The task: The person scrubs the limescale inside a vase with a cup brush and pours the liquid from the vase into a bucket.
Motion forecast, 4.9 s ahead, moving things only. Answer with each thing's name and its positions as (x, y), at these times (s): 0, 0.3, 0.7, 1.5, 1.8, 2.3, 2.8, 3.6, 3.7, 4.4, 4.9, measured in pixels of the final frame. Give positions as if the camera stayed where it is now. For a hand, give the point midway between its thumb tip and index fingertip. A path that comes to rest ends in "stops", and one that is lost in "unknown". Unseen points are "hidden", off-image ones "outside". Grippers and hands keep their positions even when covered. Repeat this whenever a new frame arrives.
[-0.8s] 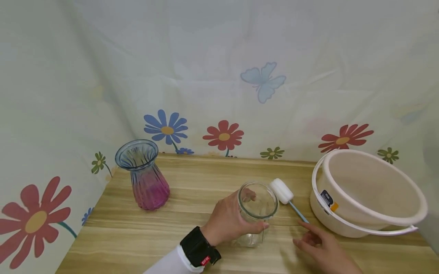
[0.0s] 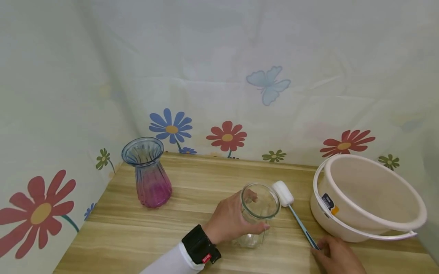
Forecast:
cup brush with white sponge head and blue handle: (294, 213) (295, 212) (299, 208) (300, 191) (306, 190) (318, 204) (329, 208) (336, 197) (336, 193) (297, 192) (272, 198)
right hand: (313, 243) (316, 238) (315, 222) (319, 191) (328, 186) (335, 179) (349, 173) (410, 181) (415, 181) (363, 181) (309, 173)

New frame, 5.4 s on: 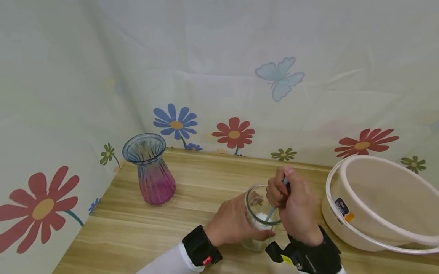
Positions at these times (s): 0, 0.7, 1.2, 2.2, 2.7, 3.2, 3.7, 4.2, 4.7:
cup brush with white sponge head and blue handle: (272, 212) (271, 210) (271, 213) (275, 210) (286, 205) (282, 207) (272, 211) (264, 215) (262, 217)
right hand: (289, 178) (271, 182) (273, 183) (304, 180) (335, 180) (325, 182) (298, 184) (265, 190) (272, 191)

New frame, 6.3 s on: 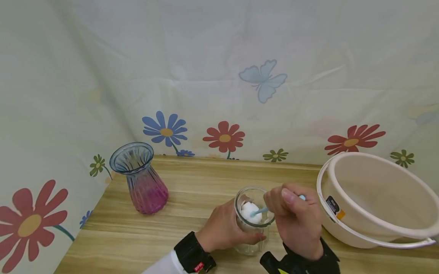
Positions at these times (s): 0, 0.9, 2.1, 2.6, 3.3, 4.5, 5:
cup brush with white sponge head and blue handle: (262, 211) (248, 214) (266, 209) (265, 208) (255, 207) (264, 205) (265, 204)
right hand: (292, 197) (258, 193) (303, 194) (299, 192) (266, 186) (296, 189) (297, 185)

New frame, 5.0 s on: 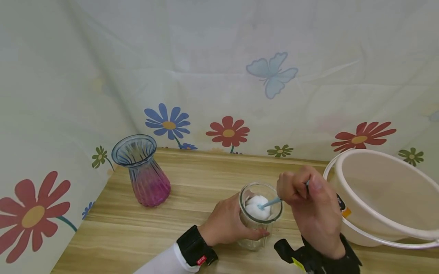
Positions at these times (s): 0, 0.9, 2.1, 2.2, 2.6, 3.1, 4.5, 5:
cup brush with white sponge head and blue handle: (272, 202) (261, 205) (269, 203) (271, 203) (268, 204) (264, 204) (261, 209) (268, 208)
right hand: (306, 184) (265, 182) (290, 181) (294, 183) (287, 180) (268, 178) (263, 182) (287, 182)

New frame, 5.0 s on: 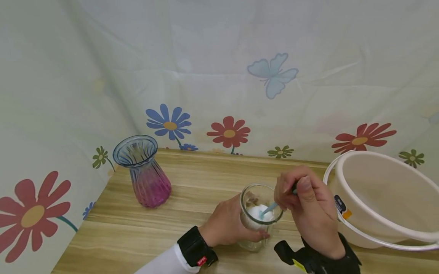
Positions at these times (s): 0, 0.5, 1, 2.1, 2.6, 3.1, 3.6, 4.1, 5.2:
cup brush with white sponge head and blue handle: (271, 208) (266, 209) (262, 211) (267, 208) (266, 209) (257, 214) (255, 216) (267, 204) (254, 213)
right hand: (290, 182) (268, 183) (259, 186) (291, 180) (283, 180) (257, 180) (261, 187) (299, 177) (264, 184)

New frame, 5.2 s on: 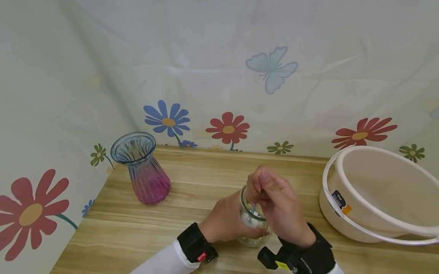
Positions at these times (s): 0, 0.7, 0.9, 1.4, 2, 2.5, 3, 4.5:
cup brush with white sponge head and blue handle: (253, 210) (253, 211) (254, 207) (268, 198) (279, 195) (264, 197) (253, 209) (281, 200)
right hand: (263, 181) (257, 182) (260, 180) (299, 171) (325, 172) (288, 170) (262, 182) (330, 184)

